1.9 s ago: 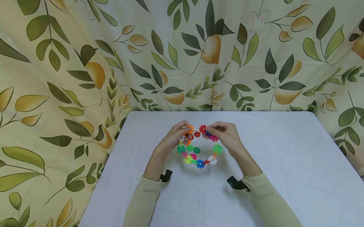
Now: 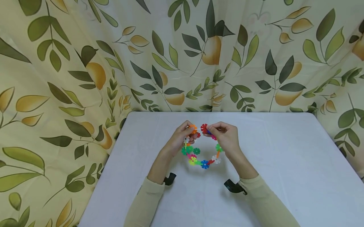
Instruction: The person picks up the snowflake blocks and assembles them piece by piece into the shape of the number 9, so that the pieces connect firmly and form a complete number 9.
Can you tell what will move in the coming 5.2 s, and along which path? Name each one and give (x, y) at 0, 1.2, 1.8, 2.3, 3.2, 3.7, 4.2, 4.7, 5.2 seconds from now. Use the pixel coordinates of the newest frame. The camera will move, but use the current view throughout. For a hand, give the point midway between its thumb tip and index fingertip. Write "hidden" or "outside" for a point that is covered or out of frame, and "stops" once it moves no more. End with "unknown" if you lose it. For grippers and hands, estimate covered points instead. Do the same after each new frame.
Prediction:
multicolored snowflake block ring: (202, 146) (211, 135) (204, 128) (199, 129) (185, 126) (183, 125) (181, 120) (185, 116) (186, 115)
dark green snowflake block: (197, 151) (197, 151) (197, 151) (197, 151) (196, 152) (199, 156) (201, 136) (200, 130) (201, 129)
left hand: (200, 129) (205, 127) (198, 131) (195, 137) (183, 135) (182, 134) (184, 130) (189, 126) (194, 126)
right hand: (214, 127) (228, 118) (227, 117) (222, 120) (203, 153) (206, 153) (209, 136) (209, 132) (210, 131)

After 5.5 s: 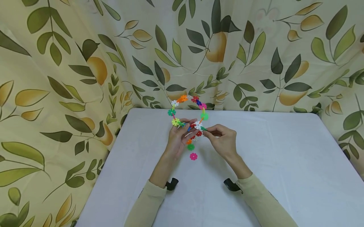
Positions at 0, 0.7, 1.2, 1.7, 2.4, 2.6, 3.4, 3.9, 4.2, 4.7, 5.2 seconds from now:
multicolored snowflake block ring: (188, 114) (189, 113) (188, 113) (186, 139) (200, 156) (198, 158) (184, 160) stops
dark green snowflake block: (203, 129) (204, 128) (211, 125) (213, 132) (210, 135) (206, 135) (192, 140) (189, 138) (191, 139) (192, 140) (195, 140)
left hand: (195, 123) (196, 123) (182, 118) (197, 125) (206, 139) (206, 139) (198, 146) (197, 140) (199, 141) stops
right hand: (211, 131) (212, 130) (218, 127) (219, 131) (216, 133) (213, 134) (206, 138) (204, 133) (207, 135) (208, 128) (203, 130)

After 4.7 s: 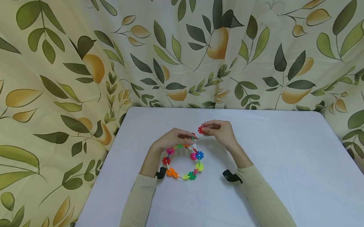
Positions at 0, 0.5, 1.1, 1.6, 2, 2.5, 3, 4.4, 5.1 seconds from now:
red snowflake block: (201, 130) (197, 132) (196, 134) (195, 135) (193, 133) (190, 133) (190, 135) (193, 136) (195, 137)
right hand: (209, 128) (204, 129) (204, 131) (203, 133) (204, 130) (202, 141) (200, 141) (208, 131) (209, 131)

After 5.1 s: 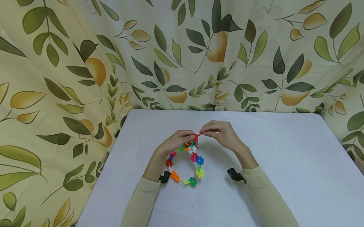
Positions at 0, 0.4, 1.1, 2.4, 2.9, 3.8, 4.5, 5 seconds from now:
red snowflake block: (195, 139) (195, 139) (196, 140) (189, 140) (190, 140) (190, 140) (191, 141) (187, 139)
red snowflake block: (200, 134) (199, 134) (200, 136) (193, 132) (196, 134) (196, 135) (196, 136) (190, 134)
white snowflake block: hidden hidden hidden (197, 137) (201, 135) (200, 132) (198, 132) (193, 130)
left hand: (203, 139) (202, 139) (205, 139) (200, 134) (201, 135) (202, 136) (203, 136) (197, 134)
right hand: (209, 133) (208, 133) (208, 135) (201, 140) (207, 132) (208, 128) (205, 129) (203, 126)

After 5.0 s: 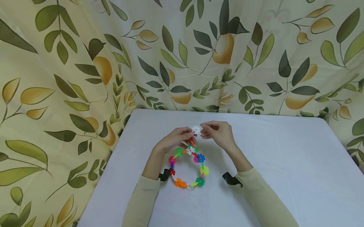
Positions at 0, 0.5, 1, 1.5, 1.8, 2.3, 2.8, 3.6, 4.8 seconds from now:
multicolored snowflake block ring: (188, 169) (187, 169) (187, 169) (187, 170) (188, 170) (189, 171) (189, 172) (190, 173) (191, 176)
light green snowflake block: (196, 149) (196, 149) (197, 146) (200, 144) (201, 134) (201, 130) (201, 130) (201, 131) (198, 133)
right hand: (207, 127) (201, 148) (204, 147) (207, 144) (208, 135) (210, 131) (210, 131) (210, 131) (206, 133)

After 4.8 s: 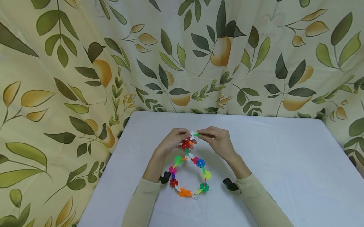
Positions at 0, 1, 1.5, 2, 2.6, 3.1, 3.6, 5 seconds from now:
red snowflake block: (185, 144) (182, 144) (183, 146) (183, 146) (183, 146) (182, 148) stops
orange snowflake block: (191, 144) (192, 144) (199, 136) (201, 132) (199, 134) (198, 137) (193, 135) (192, 132)
pink snowflake block: (196, 161) (196, 161) (196, 161) (196, 161) (196, 161) (196, 161) (196, 161) (202, 147)
right hand: (205, 135) (198, 145) (206, 135) (209, 130) (207, 132) (206, 135) (206, 142) (209, 147)

